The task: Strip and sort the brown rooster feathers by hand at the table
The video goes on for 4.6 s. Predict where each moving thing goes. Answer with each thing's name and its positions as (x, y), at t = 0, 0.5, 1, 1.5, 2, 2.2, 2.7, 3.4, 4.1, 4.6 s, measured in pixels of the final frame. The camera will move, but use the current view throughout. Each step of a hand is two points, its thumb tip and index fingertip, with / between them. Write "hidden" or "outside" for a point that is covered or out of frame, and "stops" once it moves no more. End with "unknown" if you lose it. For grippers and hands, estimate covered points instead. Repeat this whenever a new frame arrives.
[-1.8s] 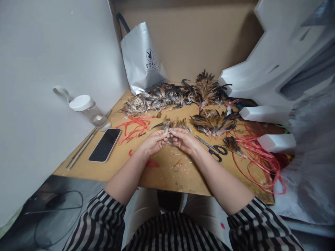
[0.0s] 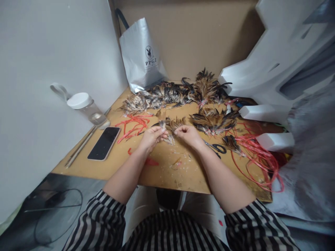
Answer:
right hand: (174, 132)/(175, 134) (176, 140)/(177, 142) (173, 133)/(174, 134) (174, 130)/(175, 134) (172, 138)/(171, 139) (172, 132)/(174, 134) (169, 131)/(172, 133) (171, 129)/(173, 132) (172, 141)/(173, 144) (174, 139)/(173, 140)

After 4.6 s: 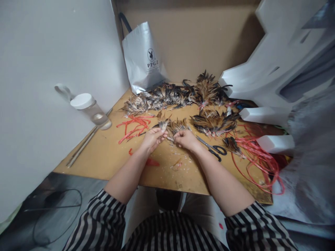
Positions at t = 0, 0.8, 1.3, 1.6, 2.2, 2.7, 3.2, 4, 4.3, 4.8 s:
left hand: (166, 131)/(165, 132) (168, 134)/(169, 133) (168, 133)/(167, 133) (168, 133)/(169, 133) (169, 135)/(169, 134) (170, 135)/(169, 135) (171, 136)/(170, 136) (168, 132)/(167, 134) (167, 131)/(166, 133) (164, 128)/(163, 130)
right hand: (175, 140)/(174, 141) (170, 138)/(171, 139) (171, 135)/(171, 137) (170, 137)/(172, 138) (171, 133)/(172, 133) (171, 132)/(172, 133) (171, 132)/(173, 133) (171, 136)/(172, 138) (170, 147)/(172, 147) (173, 144)/(174, 147)

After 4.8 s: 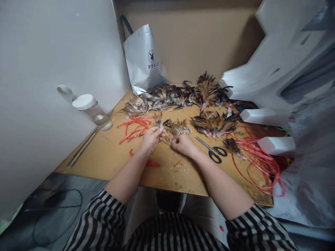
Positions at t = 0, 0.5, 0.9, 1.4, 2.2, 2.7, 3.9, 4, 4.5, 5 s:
small bunch of brown feathers: (160, 124) (162, 125) (166, 127) (167, 128) (169, 128) (169, 128) (165, 127) (164, 127) (162, 126) (166, 128)
single brown feather: (168, 140) (173, 126) hidden hidden hidden hidden hidden hidden hidden hidden
single brown feather: hidden hidden hidden hidden hidden hidden hidden hidden (174, 137) (175, 128)
left hand: (165, 129)/(163, 130) (167, 132)/(166, 132) (169, 134)/(169, 135) (170, 135)/(169, 136) (172, 136)/(171, 137) (172, 136)/(171, 137) (169, 133)/(169, 136) (168, 132)/(167, 134) (166, 130)/(166, 131) (170, 135)/(170, 135)
right hand: (173, 145)/(174, 148) (174, 131)/(175, 134) (171, 131)/(172, 133) (171, 132)/(171, 133) (172, 131)/(173, 132) (172, 131)/(173, 133) (173, 134)/(173, 135) (174, 138)/(174, 140) (175, 142)/(175, 144) (175, 130)/(176, 133)

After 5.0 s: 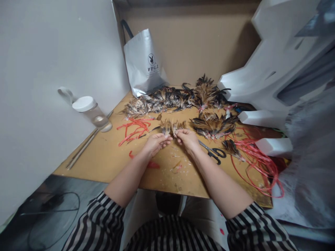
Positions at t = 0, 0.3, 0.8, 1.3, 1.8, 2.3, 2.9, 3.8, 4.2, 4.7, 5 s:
left hand: (169, 137)/(170, 137) (171, 138)/(172, 138) (172, 138)/(170, 139) (169, 136)/(169, 137) (171, 137)/(171, 139) (172, 137)/(171, 141) (172, 139)/(172, 143) (174, 140)/(175, 145) (173, 141)/(174, 144) (171, 138)/(173, 140) (169, 136)/(172, 136)
right hand: (175, 132)/(175, 134) (173, 132)/(173, 133) (171, 133)/(171, 134) (172, 132)/(173, 134) (171, 133)/(171, 135) (170, 134)/(172, 136) (171, 135)/(173, 137) (171, 136)/(175, 140) (170, 137)/(175, 139) (168, 137)/(171, 138) (168, 140)/(169, 135)

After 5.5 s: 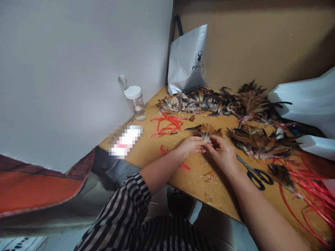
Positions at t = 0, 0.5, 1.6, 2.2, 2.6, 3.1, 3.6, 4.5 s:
small bunch of brown feathers: (206, 134) (205, 133) (199, 128) (201, 129) (204, 134) (203, 132) (203, 132) (201, 129)
left hand: (209, 141)/(211, 141) (209, 140)/(209, 141) (203, 134)/(203, 135) (205, 136)/(206, 136) (206, 138)/(209, 139) (205, 139)/(208, 139) (205, 139)/(207, 139) (202, 137)/(205, 135)
right hand: (207, 144)/(208, 137) (207, 144)/(209, 136) (210, 146)/(209, 149) (209, 145)/(208, 147) (206, 148)/(206, 148) (212, 147)/(207, 144) (214, 145)/(209, 147) (210, 143)/(210, 145)

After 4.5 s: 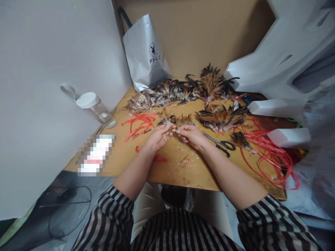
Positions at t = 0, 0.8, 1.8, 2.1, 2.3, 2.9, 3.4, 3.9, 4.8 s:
small bunch of brown feathers: (167, 120) (172, 124) (172, 125) (173, 125) (172, 124) (174, 125) (168, 123) (167, 121) (172, 124)
single brown feather: hidden hidden hidden hidden hidden hidden (179, 132) (182, 125) hidden
left hand: (170, 127)/(173, 125) (176, 131)/(178, 131) (176, 133)/(177, 133) (175, 133)/(177, 133) (176, 131)/(176, 133) (179, 132)/(178, 136) (175, 128)/(175, 131) (173, 127)/(173, 128) (176, 129)/(176, 132)
right hand: (176, 131)/(178, 133) (178, 127)/(177, 129) (178, 129)/(177, 129) (177, 129)/(177, 129) (178, 127)/(178, 126) (178, 128)/(179, 129) (183, 138)/(182, 139) (183, 128)/(184, 129) (178, 131)/(175, 133)

